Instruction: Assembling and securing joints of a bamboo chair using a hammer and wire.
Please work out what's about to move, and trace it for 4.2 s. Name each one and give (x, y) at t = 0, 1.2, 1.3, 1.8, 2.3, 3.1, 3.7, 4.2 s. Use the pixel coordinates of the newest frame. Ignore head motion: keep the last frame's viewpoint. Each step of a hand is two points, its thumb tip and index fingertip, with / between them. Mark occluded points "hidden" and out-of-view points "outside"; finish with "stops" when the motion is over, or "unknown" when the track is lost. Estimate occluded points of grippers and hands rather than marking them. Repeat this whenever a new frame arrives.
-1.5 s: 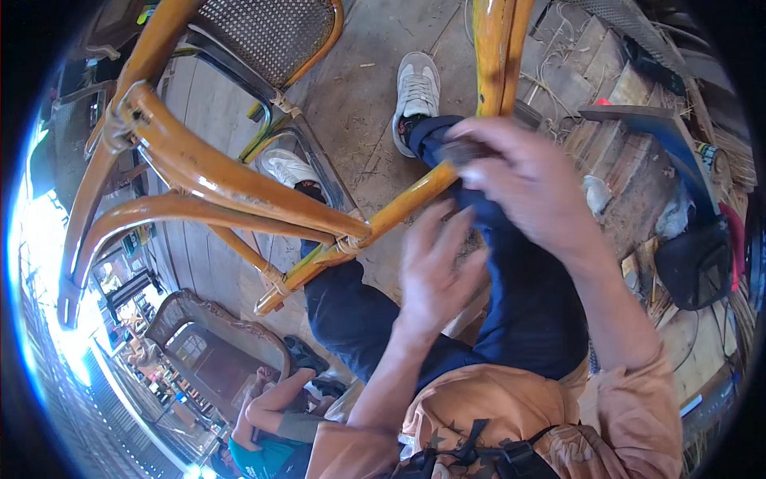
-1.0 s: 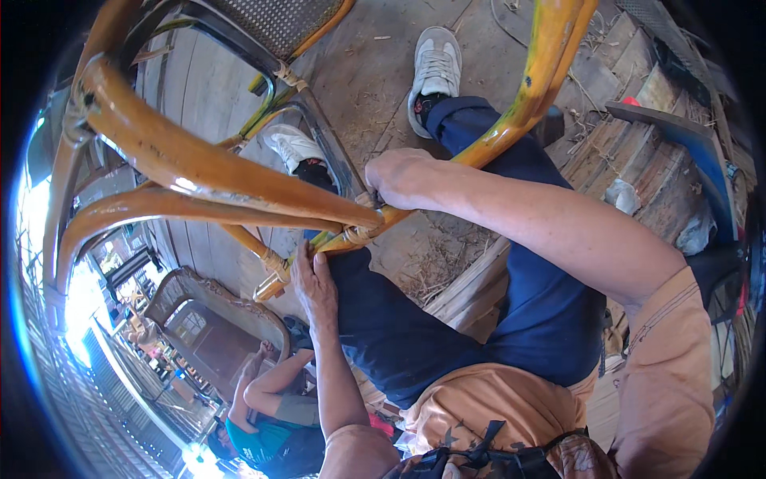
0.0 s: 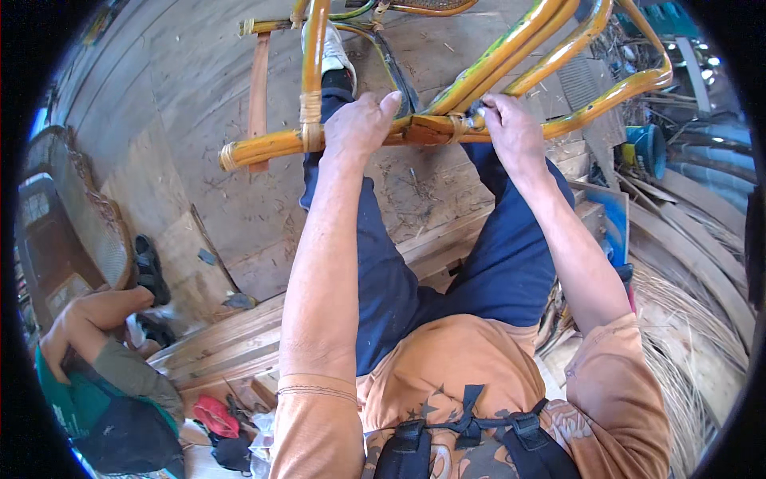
yellow bamboo chair frame: (425, 78) (430, 88) (424, 90) (424, 99) (432, 101) (438, 98) (446, 92) (447, 86)
small dark metal tool: (476, 115) (472, 122) (474, 121) (486, 114) (479, 127) (473, 137) (468, 145) (459, 174)
left hand: (396, 96)/(371, 109) (411, 102)/(382, 111) (410, 101)/(382, 111) (412, 99)/(386, 108) (411, 100)/(384, 109) (404, 102)/(379, 110) (393, 110)/(372, 114) (395, 110)/(373, 113)
right hand: (485, 109)/(486, 103) (477, 110)/(477, 114) (473, 109)/(475, 111) (490, 99)/(490, 94) (489, 135)/(486, 130) (478, 145)/(476, 141) (478, 155)/(482, 145) (465, 175)/(466, 170)

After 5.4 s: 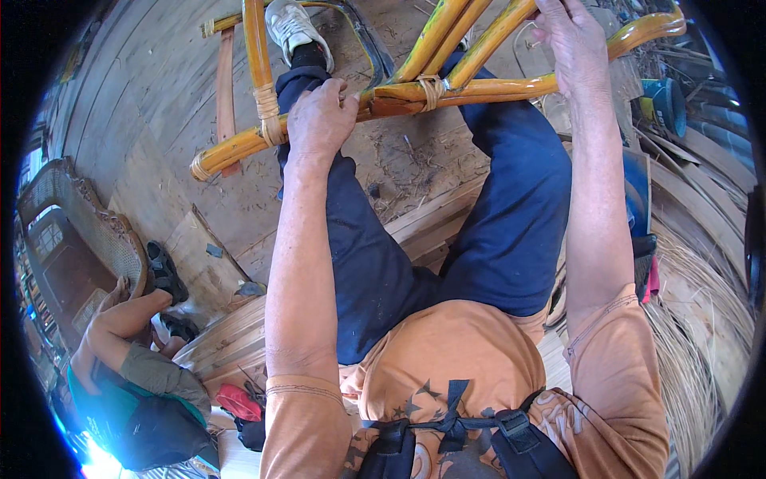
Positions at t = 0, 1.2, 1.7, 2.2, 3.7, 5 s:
yellow bamboo chair frame: (413, 60) (417, 56) outside outside outside (304, 43)
left hand: (353, 95)/(343, 87) (352, 97)/(342, 87) (357, 95)/(349, 86) outside unknown
right hand: outside outside (595, 107)/(588, 106) (638, 68)/(629, 63) (630, 44)/(590, 21) (489, 220)/(502, 194)

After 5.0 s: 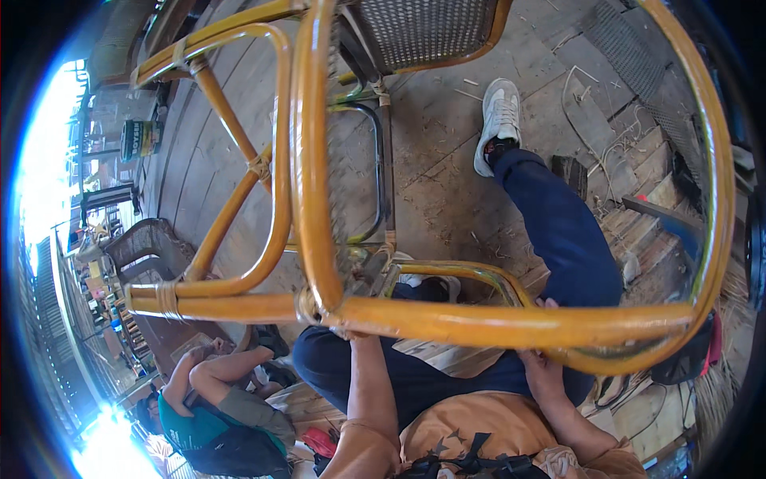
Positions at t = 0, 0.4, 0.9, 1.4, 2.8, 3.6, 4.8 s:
yellow bamboo chair frame: (347, 192) (347, 216) (360, 232) (412, 241) (425, 242) (423, 242) (425, 253)
left hand: (329, 272)/(335, 250) (331, 261)/(344, 247) (361, 205)/(362, 201) (385, 164)/(385, 162) (388, 149)/(387, 146) (381, 151)/(385, 146) (371, 257)/(373, 250)
right hand: (520, 340)/(538, 310) (529, 318)/(552, 289) (530, 313)/(551, 291) (565, 306)/(568, 297) (590, 288)/(592, 278) (585, 282)/(585, 272) (583, 313)/(579, 301)

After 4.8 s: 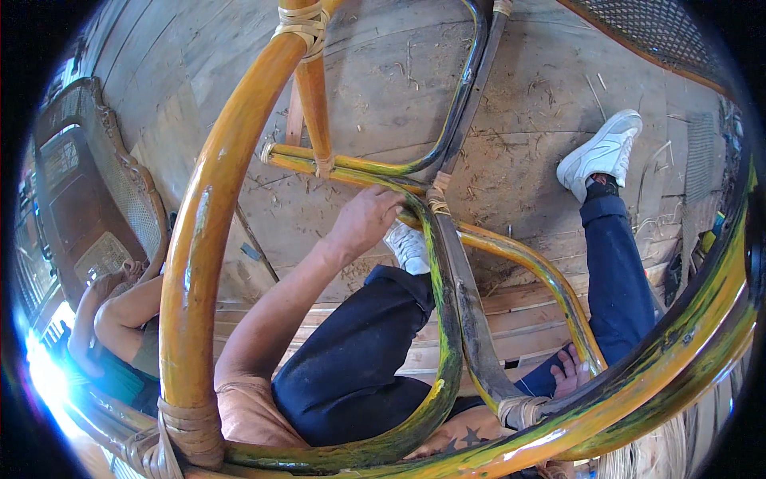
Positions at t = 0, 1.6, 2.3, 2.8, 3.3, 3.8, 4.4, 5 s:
yellow bamboo chair frame: (440, 216) (446, 220) (442, 236) (466, 277) (461, 265) (607, 214) (620, 229) (616, 222)
left hand: (397, 212)/(400, 201) (434, 199)/(439, 202) (309, 231)/(314, 212) (209, 381)/(119, 361) (108, 391)/(111, 321) (123, 378)/(152, 299) (525, 325)/(509, 303) (530, 315)/(519, 307)
right hand: (587, 364)/(583, 348) (591, 366)/(585, 348) (576, 357)/(578, 337) (565, 369)/(579, 346) (565, 372)/(590, 343) (598, 327)/(616, 300) (675, 368)/(686, 349) (676, 364)/(691, 339)

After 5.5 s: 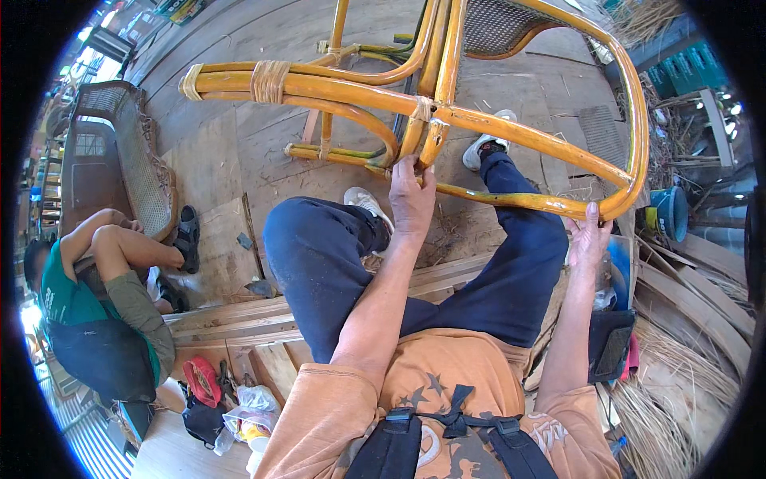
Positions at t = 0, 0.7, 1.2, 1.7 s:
left hand: (430, 170)/(416, 156) (420, 175)/(412, 158) (382, 167)/(385, 165) (335, 143)/(340, 139)
right hand: (592, 204)/(604, 200) (590, 203)/(604, 201) (592, 201)/(600, 199) (613, 218)/(604, 206)

